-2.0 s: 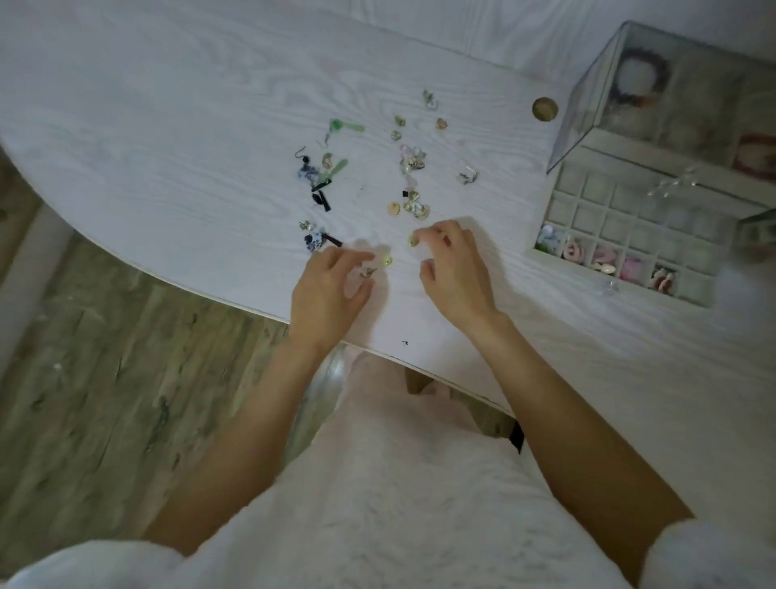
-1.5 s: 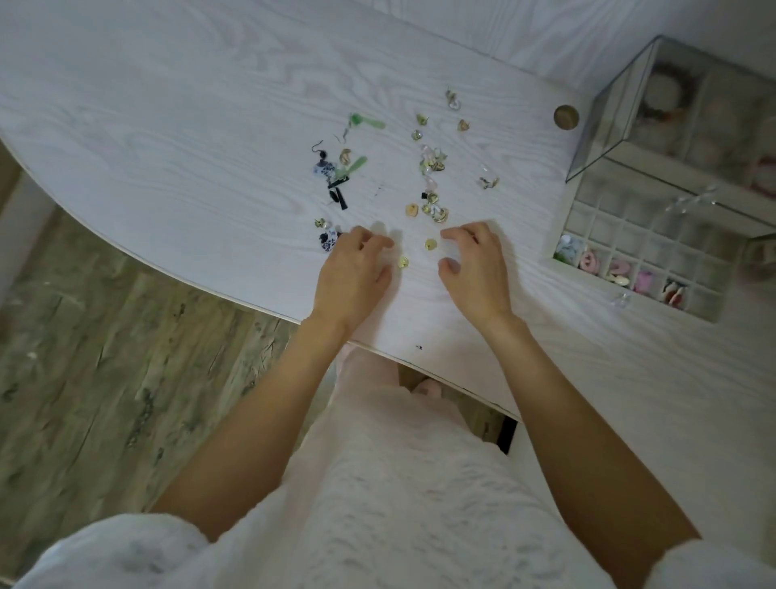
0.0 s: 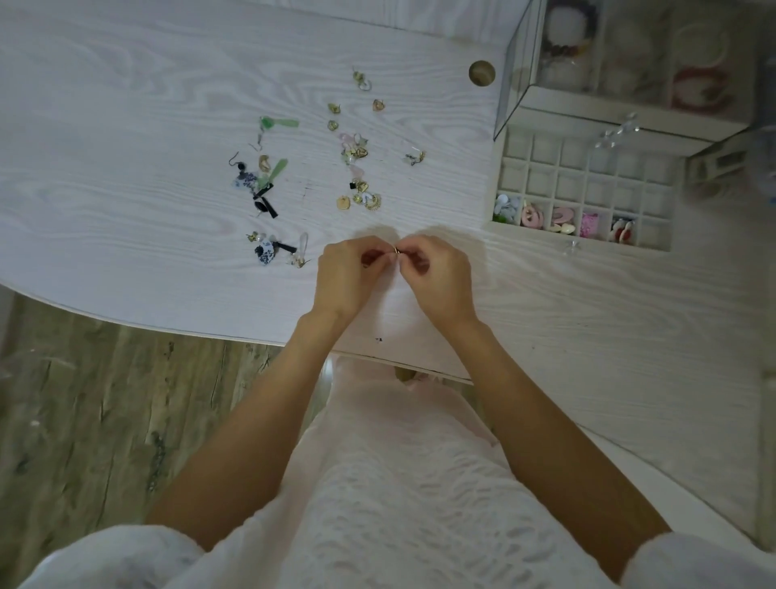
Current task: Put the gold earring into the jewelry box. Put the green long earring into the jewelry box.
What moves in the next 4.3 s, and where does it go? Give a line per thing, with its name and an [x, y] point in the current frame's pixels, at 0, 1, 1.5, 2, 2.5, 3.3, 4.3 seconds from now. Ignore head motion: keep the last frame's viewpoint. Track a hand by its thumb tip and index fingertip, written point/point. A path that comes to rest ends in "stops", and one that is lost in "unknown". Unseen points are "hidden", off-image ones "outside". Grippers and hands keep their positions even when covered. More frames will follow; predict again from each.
round gold earring: [393, 250] [467, 202] [505, 178] stops
round gold earring: [398, 250] [476, 204] [514, 181] stops
long green earring: [275, 123] [275, 123] [275, 123] [269, 126] [309, 200] [383, 263] [409, 245]
long green earring: [272, 175] [272, 175] [272, 175] [283, 174] [247, 161] [353, 263] [389, 242]
left hand: [390, 256]/[394, 254] [462, 179]/[461, 182] [276, 190]/[267, 165] [271, 173]/[270, 172] [235, 162]/[239, 159] [347, 279]/[334, 236] [390, 247]/[395, 241]
right hand: [402, 255]/[397, 249] [510, 177]/[506, 173] [353, 159]/[341, 136] [272, 122]/[249, 110] [306, 184]/[305, 181] [399, 275]/[390, 239] [403, 248]/[401, 243]

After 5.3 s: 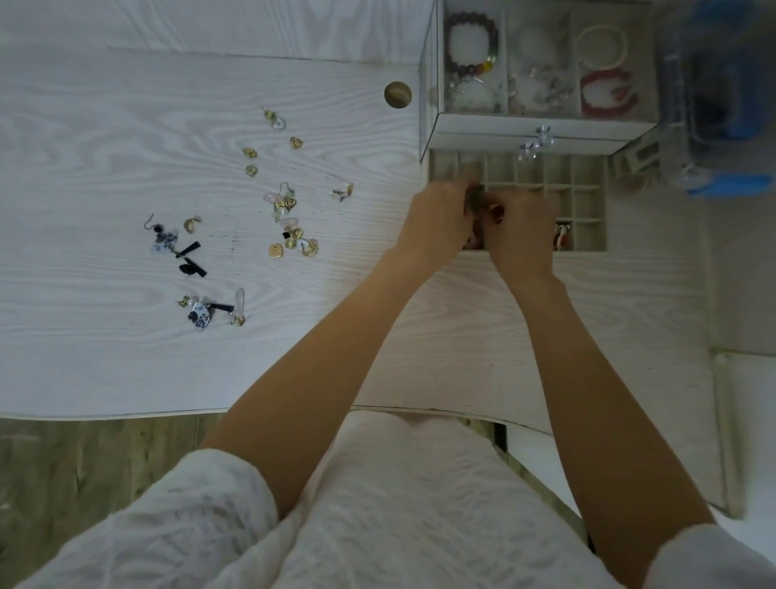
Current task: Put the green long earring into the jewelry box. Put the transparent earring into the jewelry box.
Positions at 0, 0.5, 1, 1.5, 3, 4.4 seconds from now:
transparent earring: [280, 197] [280, 197] [280, 197] [284, 188] [316, 292] [501, 205]
transparent earring: [286, 220] [286, 220] [271, 217] [256, 215] [311, 291] [492, 208]
left hand: [457, 201]/[471, 180] [398, 217]/[415, 197] [257, 232]/[273, 213] [251, 235]/[251, 232] [305, 296]/[306, 288] [481, 216]/[490, 205]
right hand: [492, 210]/[472, 202] [481, 205]/[477, 185] [344, 194]/[323, 184] [296, 178]/[289, 172] [315, 293]/[308, 289] [511, 197]/[500, 190]

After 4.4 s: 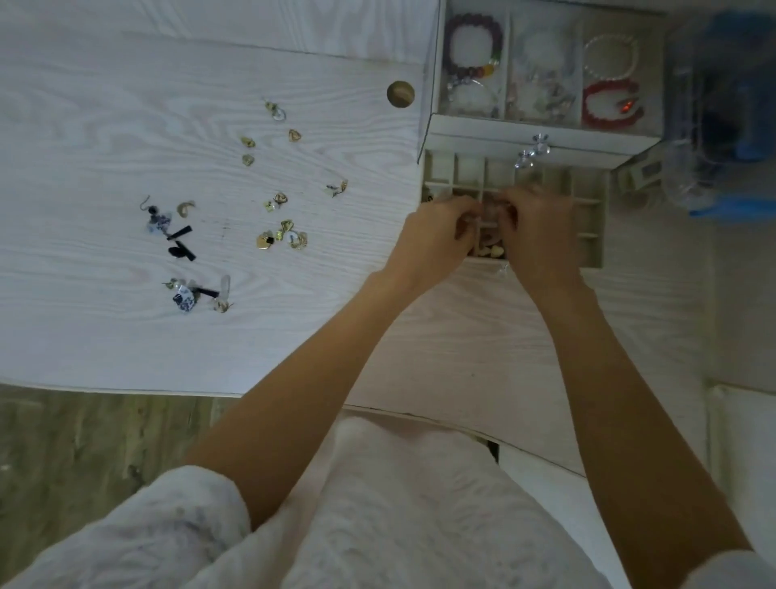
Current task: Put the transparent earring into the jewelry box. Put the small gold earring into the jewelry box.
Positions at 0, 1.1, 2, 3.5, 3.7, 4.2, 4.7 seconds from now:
small gold earring: [247, 159] [247, 159] [247, 159] [245, 212] [244, 213] [244, 219] [244, 236]
small gold earring: hidden hidden hidden hidden hidden [284, 197] [315, 219]
white heart and gold earring: [278, 113] [278, 113] [278, 113] [278, 113] [283, 137] [293, 155] [293, 155]
left hand: [469, 221]/[480, 210] [216, 307]/[200, 285] [206, 240]/[205, 228] [227, 218]/[235, 207] [228, 217]/[233, 206] [229, 221]/[233, 217] [231, 238]/[233, 231]
right hand: [503, 204]/[493, 197] [269, 162]/[249, 147] [293, 177]/[254, 151] [283, 107]/[272, 86] [285, 141]/[266, 133] [292, 203]/[267, 181] [351, 214]/[330, 193]

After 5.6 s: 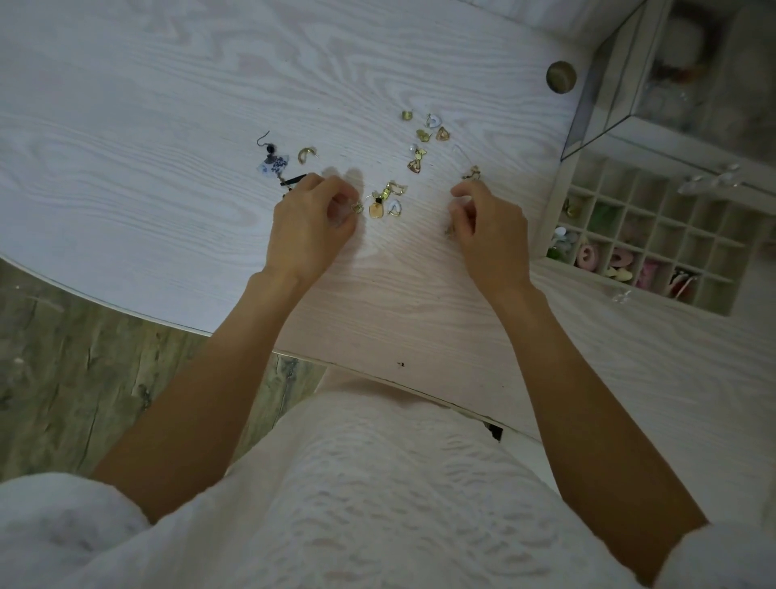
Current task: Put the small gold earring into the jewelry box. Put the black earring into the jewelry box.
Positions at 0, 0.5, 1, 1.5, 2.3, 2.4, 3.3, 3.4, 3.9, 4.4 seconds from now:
small gold earring: [358, 209] [357, 210] [383, 231] [409, 253] [436, 262] [462, 262] [530, 214] [538, 208] [579, 179] [579, 179]
small gold earring: [451, 228] [450, 250] [435, 252] [426, 250] [440, 263] [466, 263] [535, 216] [543, 211] [585, 183] [585, 183]
silver drop earring: [472, 174] [472, 174] [472, 174] [472, 174] [472, 174] [472, 174] hidden hidden hidden [447, 224]
silver drop earring: hidden hidden hidden [317, 246] [317, 246] [317, 246] [317, 246] [317, 246] [336, 240] [401, 266]
left hand: [352, 214]/[352, 198] [358, 215]/[356, 201] [351, 223]/[353, 213] [398, 257]/[404, 234] [428, 263]/[438, 257] [453, 267]/[464, 258] [559, 183]/[555, 170] [514, 186]/[514, 173] [322, 253]/[320, 234] [384, 269]/[385, 264]
right hand: [457, 199]/[454, 192] [455, 255]/[452, 240] [436, 255]/[443, 235] [427, 264]/[428, 242] [440, 266]/[440, 260] [465, 268]/[465, 259] [593, 191]/[588, 181] [566, 202]/[555, 185] [464, 176]/[455, 158] [460, 250]/[450, 205]

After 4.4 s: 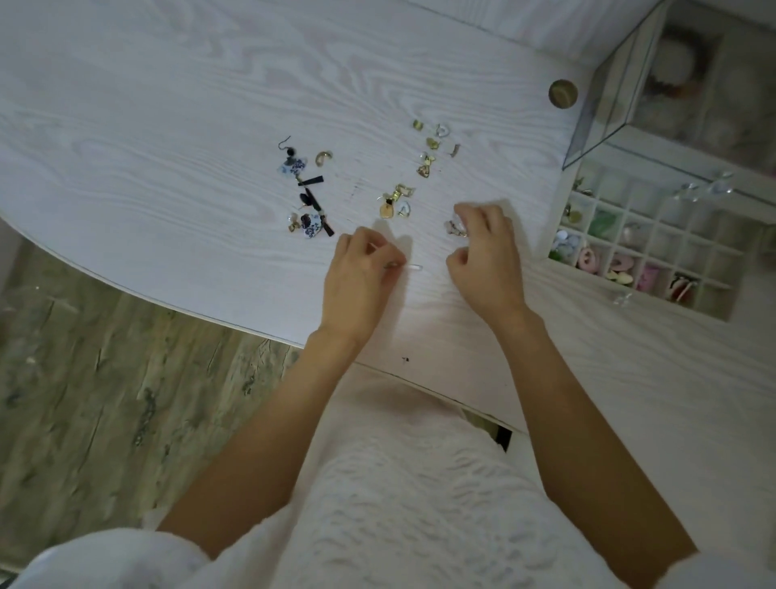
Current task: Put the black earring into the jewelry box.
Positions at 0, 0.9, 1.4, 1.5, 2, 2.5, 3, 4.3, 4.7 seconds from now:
silver drop earring: [455, 226] [441, 263] [615, 192] [629, 187] [625, 188] [620, 190] stops
silver drop earring: [410, 266] [432, 260] [599, 189] [616, 183] [614, 186] stops
black tassel earring with blue-white charm: [293, 165] [293, 165] [293, 165] [293, 165] [293, 165] [293, 165] [293, 165] [390, 257] [412, 236]
black tassel earring with blue-white charm: [312, 223] [312, 223] [312, 223] [312, 223] [312, 223] [312, 223] [312, 223] [318, 269] [340, 269]
left hand: [394, 267]/[395, 262] [431, 264]/[440, 252] [602, 196]/[609, 176] [608, 192]/[617, 170] [579, 207]/[592, 201] [557, 208]/[574, 183] [323, 229]/[285, 201] [320, 276]/[306, 248] [344, 276]/[339, 259]
right hand: [467, 251]/[458, 208] [444, 268]/[445, 263] [616, 199]/[625, 196] [634, 192]/[639, 191] [626, 195]/[629, 192] [614, 227]/[610, 202] [333, 188]/[321, 171] [394, 268]/[392, 232] [424, 230]/[415, 218]

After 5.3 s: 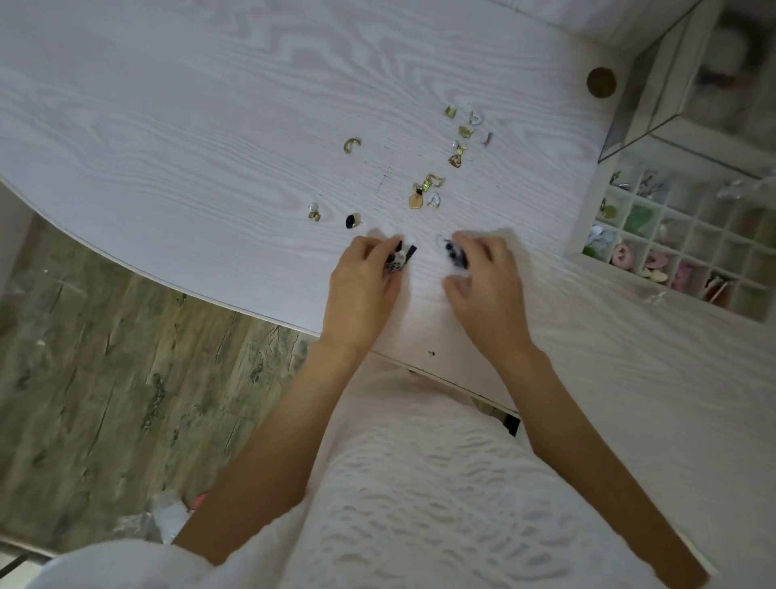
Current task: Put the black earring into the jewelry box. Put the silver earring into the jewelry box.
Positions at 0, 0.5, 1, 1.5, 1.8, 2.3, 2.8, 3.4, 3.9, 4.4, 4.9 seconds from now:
black tassel earring with blue-white charm: [456, 253] [433, 258] [437, 251] [625, 258] [741, 246] [721, 247] [701, 239] [704, 245] stops
black tassel earring with blue-white charm: [398, 257] [420, 256] [426, 243] [606, 251] [727, 239] [704, 245] stops
left hand: [394, 271]/[395, 236] [415, 264]/[421, 246] [424, 252]/[430, 223] [594, 250]/[601, 239] [705, 244]/[728, 224] [672, 245]/[707, 231] [663, 260]/[683, 256] [631, 265]/[656, 259] [345, 239]/[332, 205] [375, 228]/[374, 201] [343, 148]/[337, 128]
right hand: [458, 276]/[458, 235] [426, 276]/[434, 249] [435, 266]/[430, 235] [603, 270]/[636, 247] [718, 253]/[747, 236] [737, 250]/[745, 231] [721, 258]/[696, 246] [678, 270]/[657, 259] [437, 203]/[426, 173] [440, 201]/[434, 164] [409, 170]/[408, 172]

